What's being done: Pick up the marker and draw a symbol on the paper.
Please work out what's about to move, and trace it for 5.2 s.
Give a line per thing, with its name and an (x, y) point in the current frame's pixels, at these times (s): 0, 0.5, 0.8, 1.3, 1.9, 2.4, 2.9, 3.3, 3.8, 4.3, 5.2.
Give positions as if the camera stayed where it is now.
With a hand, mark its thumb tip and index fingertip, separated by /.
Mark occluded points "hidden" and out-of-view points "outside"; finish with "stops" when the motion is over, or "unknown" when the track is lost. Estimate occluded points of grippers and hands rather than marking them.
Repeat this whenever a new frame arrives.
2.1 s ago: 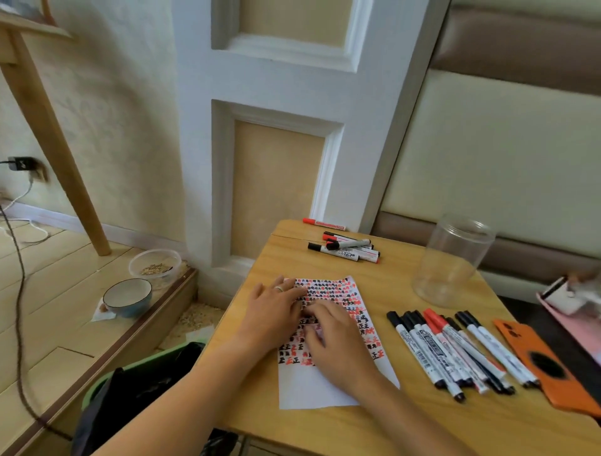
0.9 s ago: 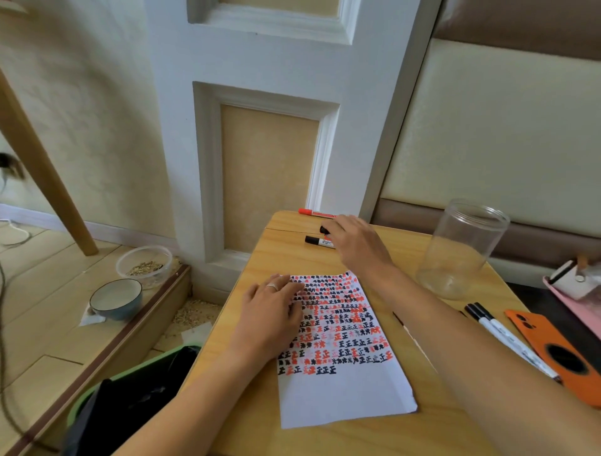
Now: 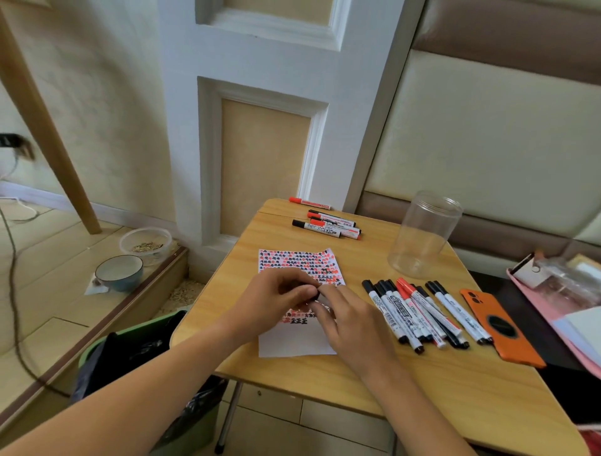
white marker with black ends: (322, 299) (321, 295) (326, 296) (330, 302) (343, 294) (357, 282) (345, 297) (342, 300) stops
left hand: (314, 287)/(319, 286) (312, 285)/(319, 291) (311, 280)/(317, 284) (299, 288)/(305, 278) (286, 299)/(280, 270) (295, 291)/(285, 263) (300, 297)/(284, 267) stops
right hand: (313, 302)/(317, 294) (313, 296)/(318, 291) (316, 293)/(333, 298) (327, 300)/(330, 298) (337, 293)/(339, 281) (331, 284)/(330, 277) (316, 296)/(324, 306) (313, 301)/(321, 310) stops

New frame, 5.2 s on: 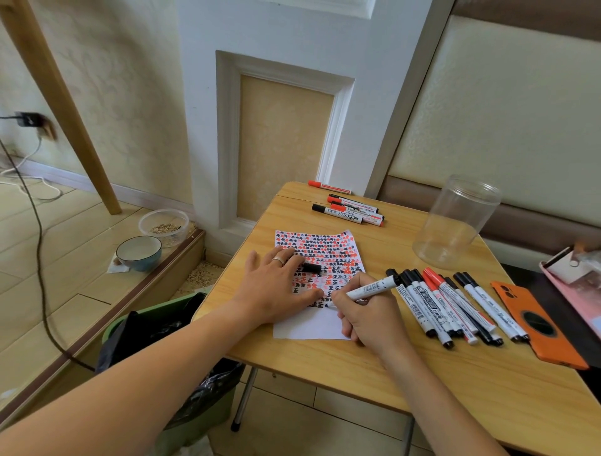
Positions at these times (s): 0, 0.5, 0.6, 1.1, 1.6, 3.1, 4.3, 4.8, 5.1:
white marker with black ends: (366, 291) (368, 290) (368, 289) (382, 285) (369, 284) (327, 293) hidden hidden hidden
black marker cap: (311, 268) (311, 268) (311, 268) (318, 281) (332, 284) (292, 284) hidden hidden hidden
left hand: (323, 287)/(305, 253) (323, 285)/(304, 253) (324, 283)/(308, 251) (318, 281)/(326, 279) (332, 285)/(337, 283) (323, 296)/(321, 286) (231, 245)/(229, 235) (303, 249)/(309, 239) (303, 247)/(308, 239)
right hand: (335, 291)/(344, 301) (338, 293)/(347, 301) (338, 293)/(347, 300) (344, 279)/(351, 288) (371, 264)/(345, 282) (328, 286)/(330, 295) (295, 289)/(300, 270) (300, 290)/(303, 266) (308, 257)/(308, 255)

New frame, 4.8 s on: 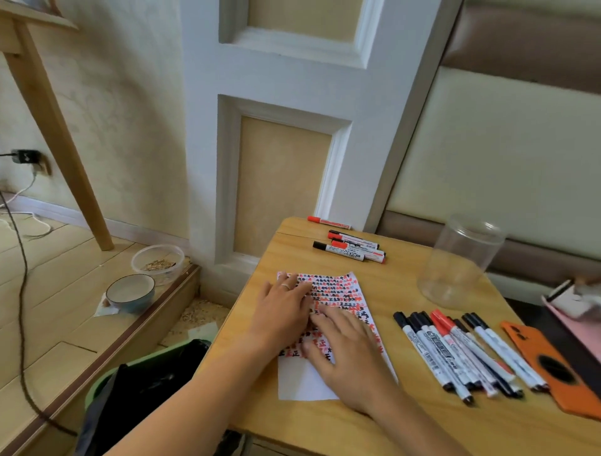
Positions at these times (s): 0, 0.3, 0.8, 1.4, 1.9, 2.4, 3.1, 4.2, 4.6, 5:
white marker with black ends and bold print: (339, 251) (339, 251) (336, 248) (330, 281) (343, 341) (356, 346) (365, 335) (374, 336) stops
black marker cap: (319, 245) (319, 245) (322, 244) (314, 275) hidden hidden (312, 326) stops
left hand: (309, 292)/(313, 279) (308, 289)/(313, 279) (311, 287)/(314, 275) (312, 282)/(309, 264) (341, 336)/(326, 343) (326, 324)/(318, 333) (322, 329)/(315, 297) (326, 338)/(310, 298) stops
right hand: (309, 341)/(309, 311) (315, 301)/(314, 298) (341, 245)/(339, 237) (330, 286)/(335, 280) (336, 352)/(337, 339) (337, 345)/(355, 353) (369, 325)/(357, 310) (342, 337)/(357, 349) stops

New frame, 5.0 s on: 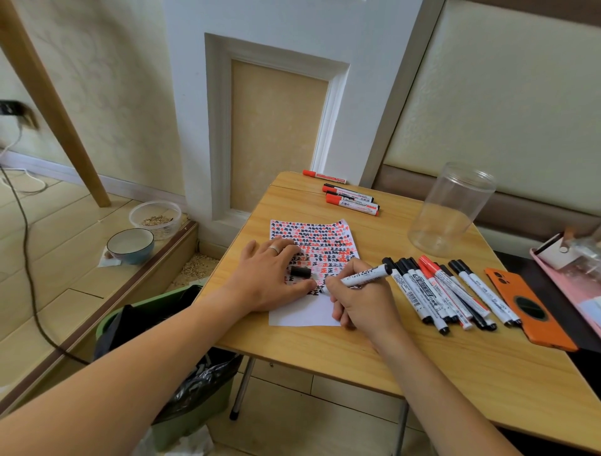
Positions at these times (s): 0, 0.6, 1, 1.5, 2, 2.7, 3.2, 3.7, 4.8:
white marker with black ends and bold print: (360, 277) (361, 278) (361, 277) (359, 279) (363, 277) (365, 269) (332, 266) (335, 272) (334, 276)
black marker cap: (300, 272) (300, 272) (300, 272) (300, 272) (298, 276) (313, 272) (295, 255) (298, 264) (303, 272)
left hand: (315, 279)/(301, 246) (315, 279)/(302, 247) (315, 279)/(302, 248) (314, 279)/(302, 248) (310, 281)/(310, 271) (330, 279)/(327, 270) (312, 259)/(312, 258) (317, 271)/(322, 264) (336, 282)/(331, 276)
right hand: (329, 277)/(341, 288) (332, 283)/(342, 289) (332, 281)/(343, 288) (328, 280)/(340, 289) (332, 278)/(342, 285) (332, 264)/(339, 281) (353, 259)/(349, 269) (331, 270)/(335, 273) (340, 270)/(344, 284)

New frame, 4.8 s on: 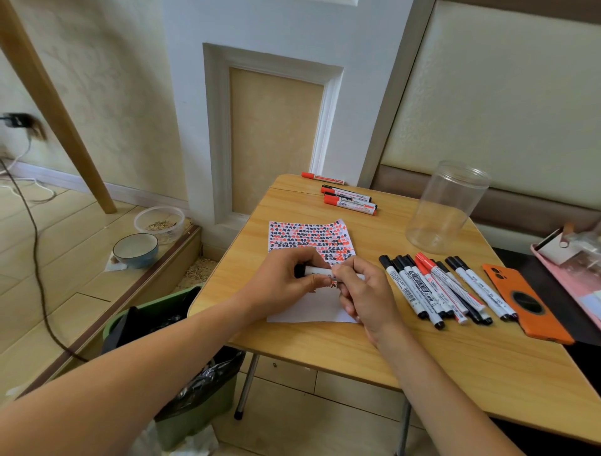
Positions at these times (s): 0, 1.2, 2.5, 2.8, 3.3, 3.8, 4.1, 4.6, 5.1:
white marker with black ends and bold print: (330, 274) (169, 328) hidden hidden hidden hidden hidden hidden hidden
white marker with red ends: (349, 205) (349, 205) (349, 205) (349, 205) (341, 205) (347, 220) (350, 210) (330, 284) (331, 280)
red marker cap: (331, 199) (331, 199) (331, 199) (331, 199) (330, 200) (332, 218) (334, 200) hidden hidden
left hand: (331, 278)/(326, 273) (161, 334)/(151, 336) (311, 242)/(311, 227) (316, 240)/(315, 232) (314, 240)/(315, 229) (300, 238)/(308, 233) (305, 244)/(310, 226) (323, 268)/(307, 287) (321, 265)/(313, 283)
right hand: (335, 267)/(340, 281) (253, 267)/(259, 255) (328, 266)/(325, 262) (349, 218)/(344, 223) (344, 201)/(345, 197) (345, 215)/(347, 213) (349, 211)/(348, 205) (315, 284)/(322, 278) (319, 275)/(324, 273)

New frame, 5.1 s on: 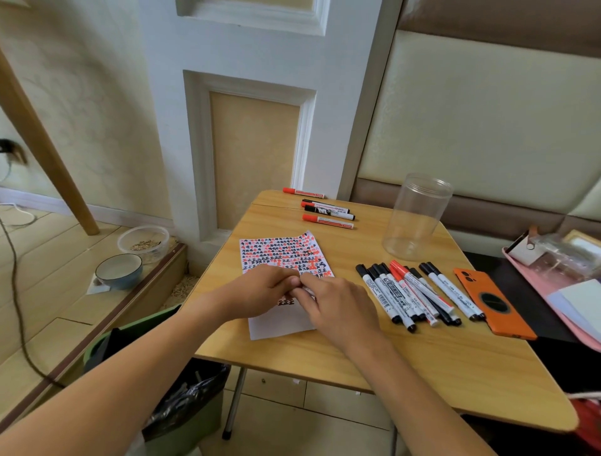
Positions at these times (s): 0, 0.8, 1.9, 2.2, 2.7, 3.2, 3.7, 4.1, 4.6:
white marker with red ends: (308, 291) (317, 283) (335, 279) stops
left hand: (298, 276)/(292, 294) (284, 271)/(282, 268) (295, 281)/(282, 259) (295, 280)/(281, 257) (295, 281)/(282, 257) (295, 280)/(282, 256) (295, 281)/(282, 256) (295, 280)/(281, 257) (289, 281)/(280, 266)
right hand: (295, 286)/(301, 284) (322, 281)/(316, 275) (302, 273)/(315, 283) (300, 280)/(312, 289) (303, 281)/(314, 290) (303, 283)/(316, 292) (302, 281)/(315, 291) (300, 283)/(313, 292) (307, 286)/(320, 293)

